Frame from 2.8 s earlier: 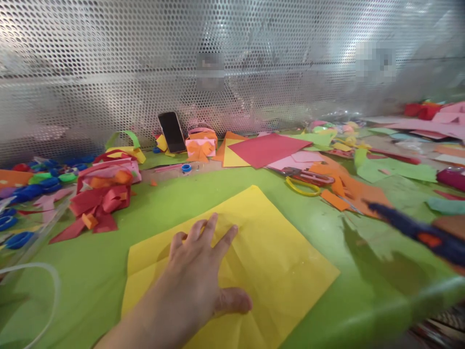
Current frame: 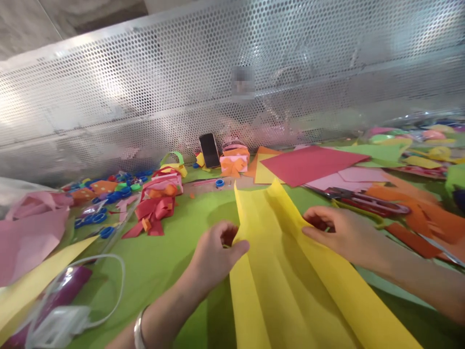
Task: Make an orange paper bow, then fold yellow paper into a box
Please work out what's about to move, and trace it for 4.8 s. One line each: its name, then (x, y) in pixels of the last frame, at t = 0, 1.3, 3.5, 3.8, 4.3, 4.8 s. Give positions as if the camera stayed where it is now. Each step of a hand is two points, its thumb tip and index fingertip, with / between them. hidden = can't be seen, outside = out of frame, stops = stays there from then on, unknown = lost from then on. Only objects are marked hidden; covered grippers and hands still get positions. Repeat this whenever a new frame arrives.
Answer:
yellow paper sheet: (291, 276) (293, 281) (285, 277) (287, 278) (289, 285) (289, 288)
left hand: (246, 242)/(241, 239) (252, 245)/(256, 245) (264, 249)/(257, 271) (266, 252)/(260, 272) (272, 268)/(277, 272) (271, 271)/(258, 286)
right hand: (302, 226)/(307, 228) (298, 229)/(315, 241) (296, 252)/(296, 260) (301, 249)/(310, 248) (297, 272)/(276, 262) (294, 266)/(310, 284)

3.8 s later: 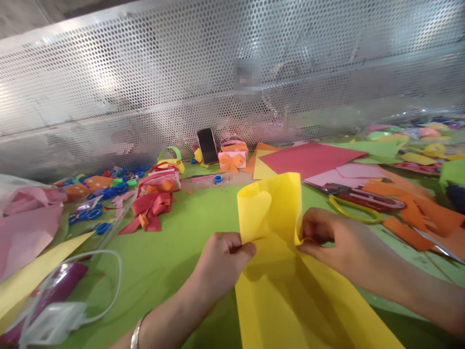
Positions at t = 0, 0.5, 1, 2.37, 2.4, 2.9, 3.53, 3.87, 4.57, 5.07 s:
yellow paper sheet: (285, 271) (286, 279) (286, 281) (289, 293) (289, 293) (284, 295) (289, 299) (278, 287) (283, 295) (286, 294)
left hand: (265, 247)/(259, 266) (271, 262)/(275, 265) (269, 265)/(256, 280) (277, 245)/(280, 262) (283, 252)/(286, 260) (288, 283)/(290, 270) (294, 284)/(288, 267) (287, 262)/(281, 250) unknown
right hand: (299, 243)/(308, 243) (295, 265)/(274, 256) (292, 260)/(307, 277) (302, 294)/(281, 283) (301, 292)/(279, 280) (303, 305)/(285, 288) (304, 228)/(330, 257) (288, 281)/(276, 251) (298, 286)/(283, 287) (293, 281)/(279, 273)

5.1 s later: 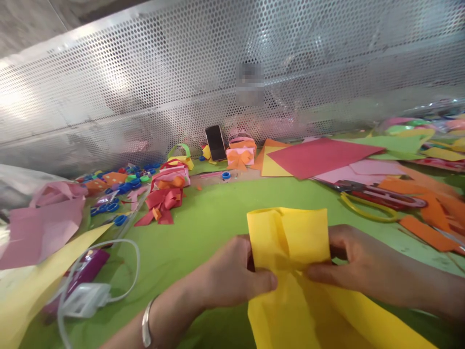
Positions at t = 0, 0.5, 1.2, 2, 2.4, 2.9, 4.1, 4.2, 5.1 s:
yellow paper sheet: (294, 286) (322, 308) (315, 322) outside (319, 343) (323, 342) (333, 330) (334, 326) (336, 345)
left hand: (278, 289)/(295, 276) (297, 296)/(275, 280) (264, 323)/(291, 302) (278, 298)/(285, 286) (272, 295)/(280, 299) (265, 286)/(276, 287) (268, 268)/(271, 273) (268, 270)/(269, 274) (265, 273)/(264, 280)
right hand: (302, 274)/(287, 266) (308, 282)/(291, 275) (348, 288)/(300, 317) (338, 297)/(317, 292) (336, 286)/(330, 288) (330, 268)/(326, 280) (319, 251)/(321, 260) (325, 252)/(330, 267) (324, 259)/(320, 274)

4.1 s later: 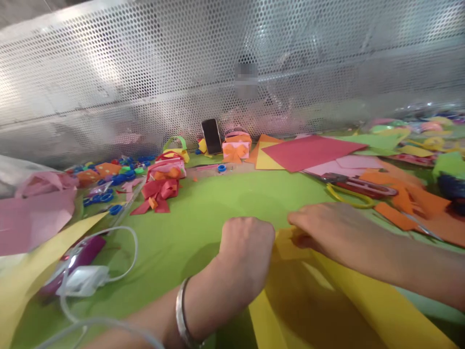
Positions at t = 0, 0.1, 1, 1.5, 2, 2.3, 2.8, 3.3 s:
yellow paper sheet: (312, 296) (313, 292) (314, 307) (304, 301) (314, 304) (319, 304) (321, 310) (311, 307)
left hand: (259, 249)/(261, 253) (259, 250)/(260, 254) (256, 252)/(255, 258) (244, 249)/(247, 258) (247, 244)/(253, 256) (253, 248)/(259, 254) (255, 247)/(263, 258) (250, 238)/(258, 247)
right hand: (304, 233)/(306, 241) (309, 233)/(312, 245) (308, 239)/(304, 252) unknown

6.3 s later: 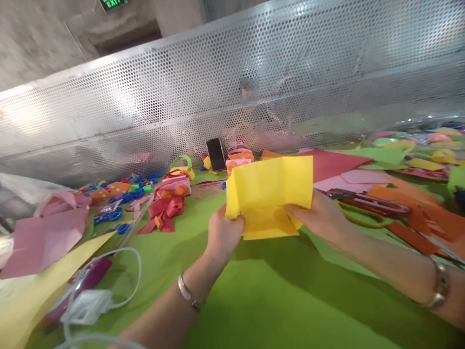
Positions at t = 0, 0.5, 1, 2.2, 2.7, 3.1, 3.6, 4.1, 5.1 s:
yellow paper sheet: (269, 196) (257, 196) (262, 201) (283, 211) (302, 194) (315, 202) (286, 234) (269, 176) (280, 180)
left hand: (240, 220)/(241, 213) (236, 215)/(233, 207) (241, 217)/(243, 208) (286, 243)/(262, 215) (305, 262)/(276, 213) (298, 252)/(271, 206) (284, 253)/(264, 198) (253, 228)/(238, 195) (253, 221)/(250, 208)
right hand: (286, 206)/(281, 197) (281, 214)/(280, 211) (285, 220)/(280, 209) (291, 212)/(282, 216) unknown

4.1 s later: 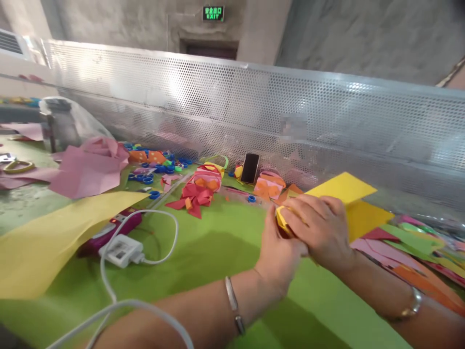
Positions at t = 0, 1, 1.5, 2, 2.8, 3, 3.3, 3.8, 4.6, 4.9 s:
yellow paper sheet: (345, 206) (343, 213) (328, 218) (317, 238) (343, 219) (342, 217) (330, 221) (345, 216) (310, 200) (298, 208)
left hand: (308, 244)/(294, 209) (295, 238)/(296, 226) (310, 252)/(317, 227) (310, 242)/(317, 231) (322, 239)/(335, 245) (327, 241)/(334, 245) (307, 234)/(313, 229) (317, 255)/(317, 246) (295, 226)/(288, 214) (292, 238)/(293, 219)
right hand: (287, 212)/(281, 215) (309, 231)/(303, 234) (320, 221)/(319, 233) (323, 219)/(318, 231) (325, 231)/(312, 243) (326, 230)/(313, 238) (349, 233)/(337, 226) (319, 242)/(312, 240) (315, 231)/(323, 217) (317, 234)/(314, 218)

